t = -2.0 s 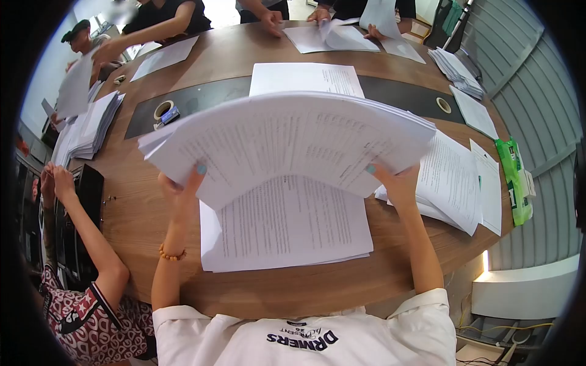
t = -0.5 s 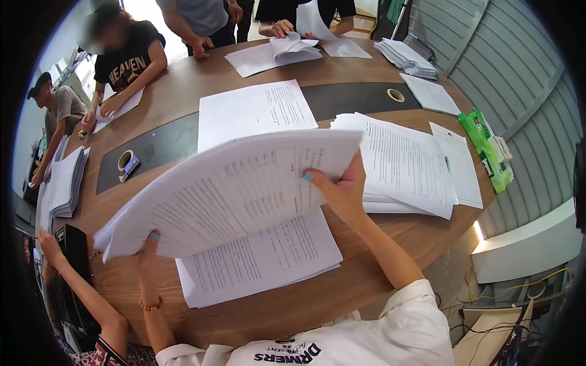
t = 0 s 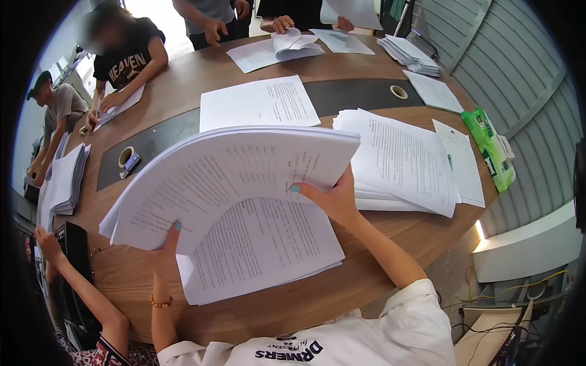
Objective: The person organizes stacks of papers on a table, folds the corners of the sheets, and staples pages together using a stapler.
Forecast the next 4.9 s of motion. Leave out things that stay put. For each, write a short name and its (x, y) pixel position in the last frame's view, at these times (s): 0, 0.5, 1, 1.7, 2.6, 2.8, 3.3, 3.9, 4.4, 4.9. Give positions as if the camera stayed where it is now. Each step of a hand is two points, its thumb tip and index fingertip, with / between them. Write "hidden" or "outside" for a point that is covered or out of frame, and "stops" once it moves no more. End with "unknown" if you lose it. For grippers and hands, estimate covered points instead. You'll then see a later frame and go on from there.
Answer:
sheaf of printed papers with a table on the top page: (229, 178) (227, 175) (228, 187) (252, 228) (252, 235) stops
thick uneven stack of printed papers: (399, 161) (399, 161) (399, 161) (399, 161) (399, 161) (399, 161) (399, 161) (399, 161) (389, 170) (382, 173)
teal stapler: (451, 162) (451, 162) (451, 162) hidden hidden (455, 169) (445, 139) (391, 170) stops
left hand: (171, 224)/(162, 215) (173, 227)/(165, 217) (165, 223)/(163, 208) (182, 246)/(181, 247) (297, 168)/(289, 149) (291, 172)/(285, 157) (288, 171)/(285, 159) (328, 149)/(316, 144) (337, 165)/(329, 165) (281, 148)/(277, 139)
right hand: (301, 174)/(318, 149) (292, 182)/(292, 170) (292, 179)/(289, 166) (303, 222)/(307, 218) (454, 157)/(448, 158) (450, 164)/(452, 164) (447, 134)/(447, 128) (447, 146)/(454, 151) (435, 164)/(440, 179) (402, 173)/(411, 152)

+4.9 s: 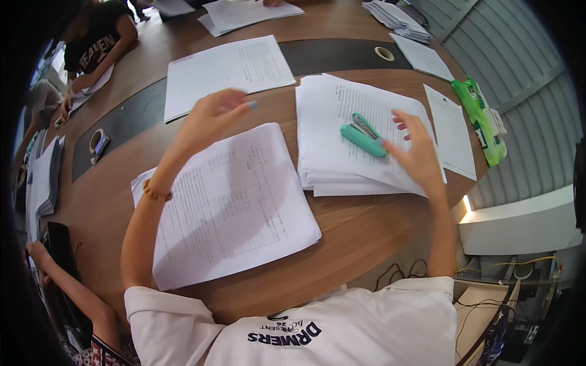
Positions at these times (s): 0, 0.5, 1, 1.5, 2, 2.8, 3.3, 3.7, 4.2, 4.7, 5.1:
sheaf of printed papers with a table on the top page: (227, 207) (227, 207) (227, 207) (227, 207) (227, 207) (227, 207) (227, 207) (224, 205) (216, 200) (291, 88) (391, 112)
teal stapler: (363, 137) (360, 133) (367, 134) (367, 134) (367, 134) (364, 220) stops
left hand: (247, 110)/(243, 101) (203, 173)/(194, 153) (203, 170)/(194, 152) (217, 148)/(205, 148) (220, 140)/(208, 145) (183, 132)/(183, 133) (131, 253)/(135, 243) (159, 263)/(151, 242) (159, 262)/(152, 241) (139, 141)/(155, 134) (345, 94)/(340, 94)
right hand: (387, 136)/(399, 114) (365, 140)/(376, 120) (285, 260)/(273, 238) (288, 251)/(273, 236) (287, 249)/(283, 225) (367, 236)/(371, 210) (317, 205)/(308, 205) (260, 217)/(264, 205) (261, 206)/(266, 190) (456, 90)/(431, 81) (461, 143)/(450, 135)

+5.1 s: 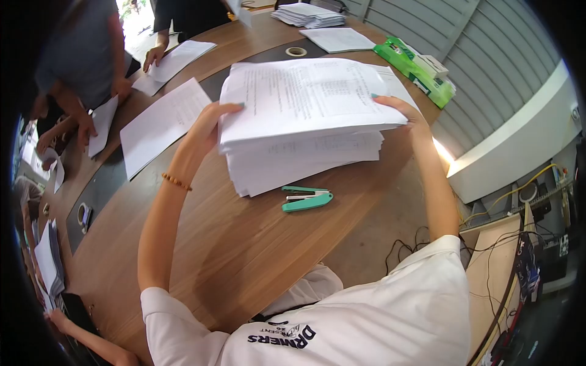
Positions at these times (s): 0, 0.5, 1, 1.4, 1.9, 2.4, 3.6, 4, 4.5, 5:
sheaf of printed papers with a table on the top page: (307, 101) (300, 118) (298, 119) (298, 115) (247, 92) (156, 240) (168, 237) stops
thick uneven stack of printed papers: (302, 160) (302, 160) (297, 147) (290, 143) (233, 136) (182, 280) hidden hidden hidden hidden
left hand: (242, 104)/(245, 106) (228, 126)/(209, 122) (241, 119)/(238, 134) (252, 117)/(230, 131) (179, 115)/(168, 130) (120, 282)/(124, 273) (137, 176)/(144, 175) (141, 201)/(143, 201) (136, 192)/(138, 194) (145, 197)/(149, 188)
right hand: (376, 95)/(366, 94) (365, 107)/(376, 117) (346, 100)/(351, 113) (347, 97)/(350, 109) (309, 61)/(313, 67) (180, 194)/(202, 193) (202, 143)/(193, 131) (237, 258)/(207, 249) (242, 274)/(206, 260) (241, 274)/(210, 260)

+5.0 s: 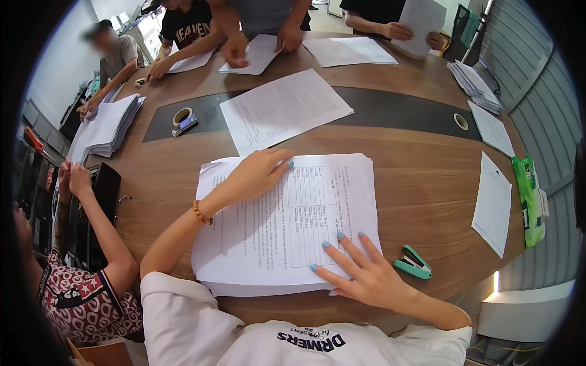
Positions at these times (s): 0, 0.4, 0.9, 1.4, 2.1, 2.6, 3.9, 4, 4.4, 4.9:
left hand: (285, 164)/(291, 157) (286, 164)/(290, 157) (280, 169)/(281, 165) (161, 157)/(182, 149) (190, 170)/(205, 162) (331, 187)/(336, 159) (328, 189)/(323, 162) (328, 188)/(324, 161) (311, 191)/(312, 161) (309, 192)/(314, 160)
right hand: (331, 294)/(318, 269) (327, 292)/(314, 269) (337, 275)/(318, 259) (405, 147)/(386, 137) (388, 154)/(376, 144) (350, 215)/(366, 178) (360, 197)/(368, 168) (360, 197)/(367, 168) (349, 208)/(359, 168) (345, 209)/(351, 177)

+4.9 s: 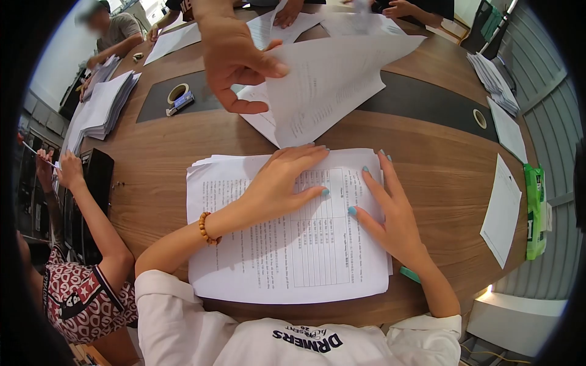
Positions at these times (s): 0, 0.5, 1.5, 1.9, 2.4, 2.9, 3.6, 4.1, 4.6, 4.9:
sheaf of printed papers with a table on the top page: (288, 229) (288, 229) (280, 228) (284, 228) (279, 227) (279, 228) (287, 230) (280, 228) stops
left hand: (317, 190)/(324, 153) (319, 191)/(322, 150) (192, 211)/(192, 182) (176, 189)/(173, 166) (192, 154)/(205, 151) (192, 154)/(206, 155) unknown
right hand: (356, 211)/(366, 176) (357, 211)/(361, 176) (367, 212)/(381, 181) (365, 220)/(383, 181) (384, 202)/(395, 173) (374, 203)/(381, 176) stops

